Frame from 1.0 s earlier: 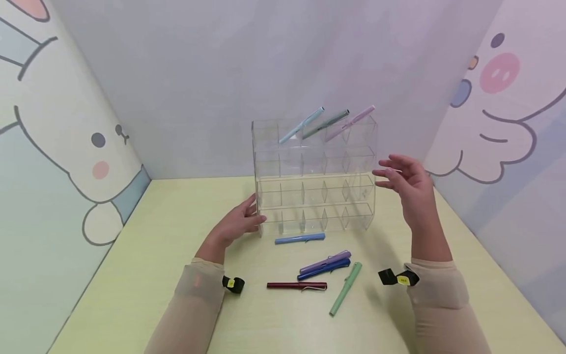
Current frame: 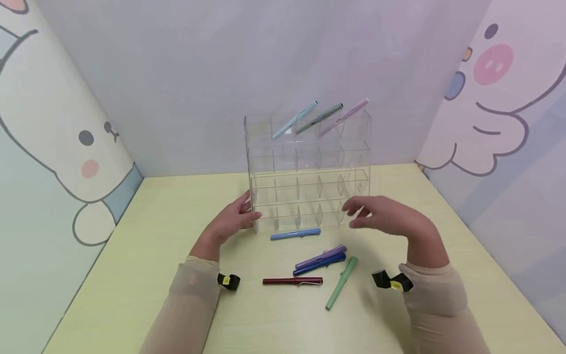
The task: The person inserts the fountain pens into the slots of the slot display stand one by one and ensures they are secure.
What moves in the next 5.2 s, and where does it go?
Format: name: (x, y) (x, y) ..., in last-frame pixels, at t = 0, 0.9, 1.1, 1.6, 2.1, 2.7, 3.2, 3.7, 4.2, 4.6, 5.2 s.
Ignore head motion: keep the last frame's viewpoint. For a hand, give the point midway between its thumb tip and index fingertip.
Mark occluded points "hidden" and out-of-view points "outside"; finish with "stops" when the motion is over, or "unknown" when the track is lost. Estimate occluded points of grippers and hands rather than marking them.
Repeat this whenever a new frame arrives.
purple fountain pen: (320, 258) (318, 258) (316, 253) (317, 248) (324, 234) (324, 213) (324, 197) (332, 181) (334, 178) (333, 177) (331, 136)
right hand: (347, 222) (336, 250) (336, 251) (338, 245) (331, 228) (327, 204) (338, 185) (355, 170) (359, 167) (357, 165) (354, 121)

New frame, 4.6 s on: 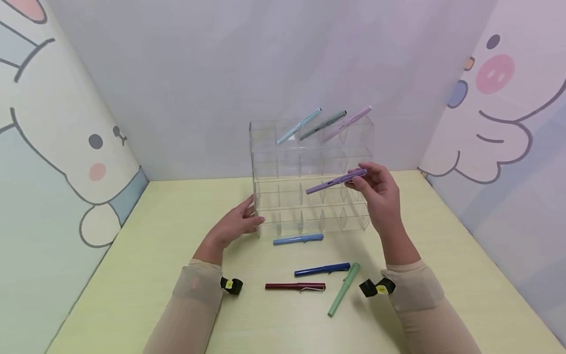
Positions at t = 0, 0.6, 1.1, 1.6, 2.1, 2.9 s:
purple fountain pen: (336, 182) (334, 142) (321, 145) (307, 154) (300, 158) (300, 158)
right hand: (360, 171) (358, 127) (339, 132) (324, 140) (317, 144) (321, 140)

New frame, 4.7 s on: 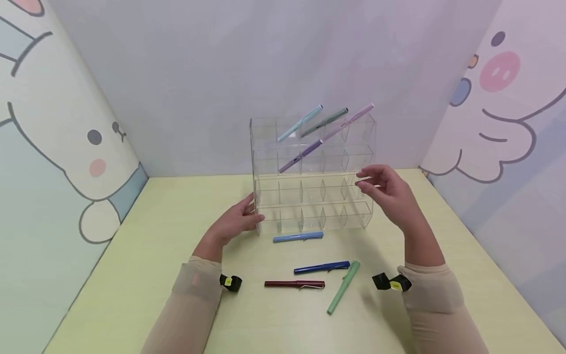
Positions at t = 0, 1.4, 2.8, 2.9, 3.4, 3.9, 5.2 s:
dark blue fountain pen: (321, 267) (320, 266) (330, 213) (331, 209) (347, 189) (346, 192) (347, 140)
right hand: (364, 179) (339, 267) (341, 205) (347, 197) (367, 174) (365, 175) (369, 121)

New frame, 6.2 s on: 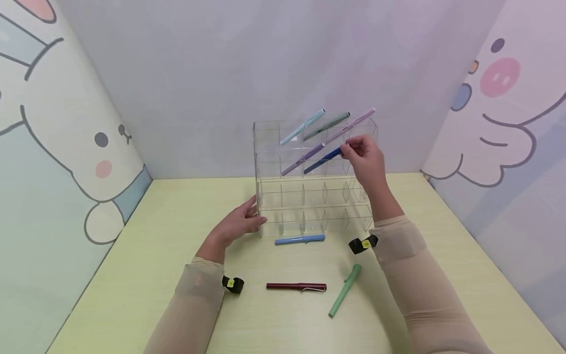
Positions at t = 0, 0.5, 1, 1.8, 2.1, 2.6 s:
right hand: (346, 143) (346, 144) (357, 136) (376, 168) (373, 173) (363, 190)

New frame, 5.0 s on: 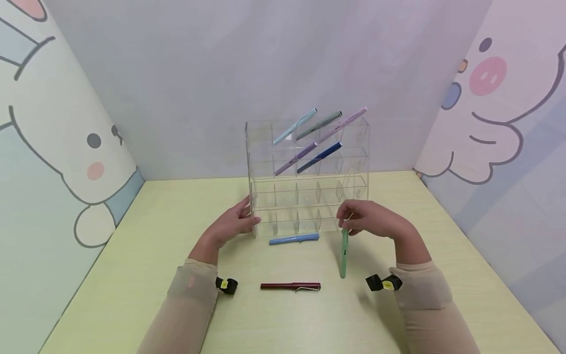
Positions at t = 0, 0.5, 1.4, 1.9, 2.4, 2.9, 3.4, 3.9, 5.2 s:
light green fountain pen: (344, 251) (339, 210) (348, 185) (361, 169) (357, 149) (341, 156) stops
right hand: (343, 225) (355, 191) (377, 172) (395, 156) (386, 134) (361, 144) (372, 142) (389, 163) (311, 266)

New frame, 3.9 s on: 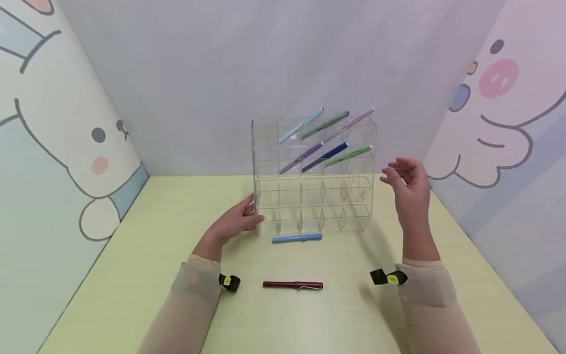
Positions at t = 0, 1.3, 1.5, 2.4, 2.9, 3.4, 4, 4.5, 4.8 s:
dark red fountain pen: (293, 285) (293, 285) (293, 285) (292, 284) (291, 273) (306, 252) (332, 211) (334, 191) (331, 184)
right hand: (395, 164) (314, 265) (310, 279) (314, 290) (309, 272) (313, 247) (342, 196) (351, 177) (352, 171)

